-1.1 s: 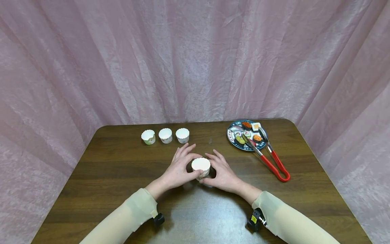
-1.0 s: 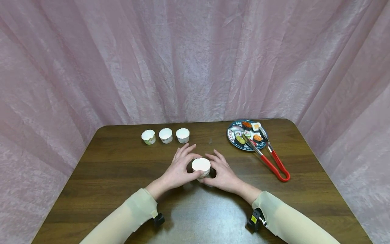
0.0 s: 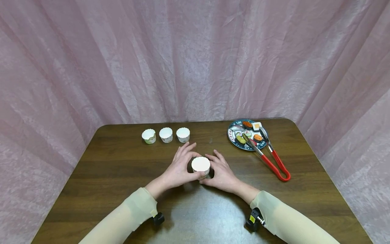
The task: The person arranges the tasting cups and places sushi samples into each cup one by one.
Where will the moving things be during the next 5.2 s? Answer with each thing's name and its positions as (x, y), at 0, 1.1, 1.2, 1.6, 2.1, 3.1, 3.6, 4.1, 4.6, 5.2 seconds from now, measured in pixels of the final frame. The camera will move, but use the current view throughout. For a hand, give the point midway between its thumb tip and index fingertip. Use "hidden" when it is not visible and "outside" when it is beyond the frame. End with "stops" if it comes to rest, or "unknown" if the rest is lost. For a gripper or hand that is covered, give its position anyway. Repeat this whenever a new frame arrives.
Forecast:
white patterned paper cup: (200, 165) (196, 139) (197, 137) (200, 133) stops
left hand: (201, 165) (195, 139) (197, 136) (200, 131) (202, 131) (202, 129) (196, 127) (185, 143) (194, 161) (202, 166)
right hand: (199, 170) (200, 173) (201, 173) (203, 174) stops

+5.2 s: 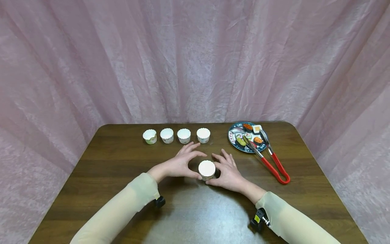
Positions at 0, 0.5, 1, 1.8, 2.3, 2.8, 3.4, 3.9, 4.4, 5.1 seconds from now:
white patterned paper cup: (207, 169) (207, 169) (207, 169) (207, 169) (207, 169) (207, 168) (203, 162) (195, 160) (177, 156) (147, 153)
left hand: (202, 166) (204, 168) (204, 169) (205, 167) (204, 169) (204, 168) (200, 161) (192, 160) (175, 157) (146, 154)

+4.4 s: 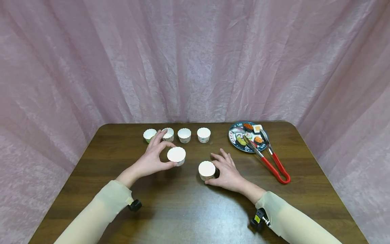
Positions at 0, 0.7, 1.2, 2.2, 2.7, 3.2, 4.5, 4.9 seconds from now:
white patterned paper cup: (177, 156) (148, 152) stops
left hand: (175, 156) (146, 154) (145, 154) (149, 144) (177, 154) (197, 164) (204, 169) (204, 169)

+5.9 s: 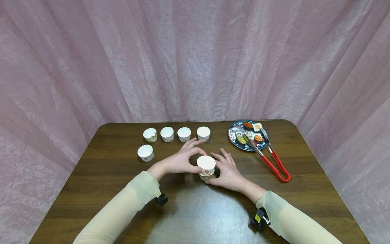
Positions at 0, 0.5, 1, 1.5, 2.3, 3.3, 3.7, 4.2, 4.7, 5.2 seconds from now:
white paper cup with pink pattern: (206, 165) (201, 159) (184, 151) (172, 148) (167, 151) stops
left hand: (203, 164) (198, 158) (183, 151) (170, 148) (165, 150) (164, 151) (165, 147) (175, 149) (187, 156) (199, 168)

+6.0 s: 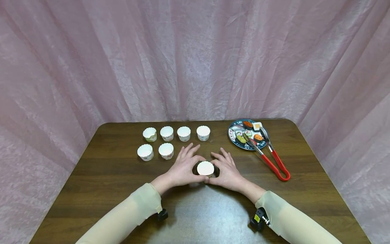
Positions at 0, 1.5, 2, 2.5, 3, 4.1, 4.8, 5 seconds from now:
orange patterned paper cup: (205, 169) (206, 168) (204, 164) (200, 156) (188, 143) (184, 150) stops
left hand: (204, 170) (205, 169) (205, 164) (200, 156) (187, 142) (184, 150) stops

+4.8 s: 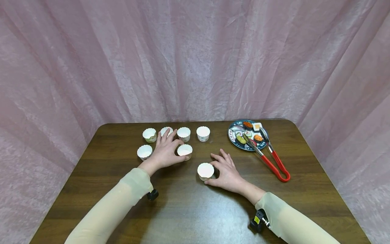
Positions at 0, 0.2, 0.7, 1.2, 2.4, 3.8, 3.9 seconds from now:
pale patterned paper cup: (206, 172) (206, 172) (206, 172) (206, 172) (206, 170) (205, 152) (205, 152)
left hand: (184, 151) (185, 149) (182, 145) (177, 144) (178, 181) stops

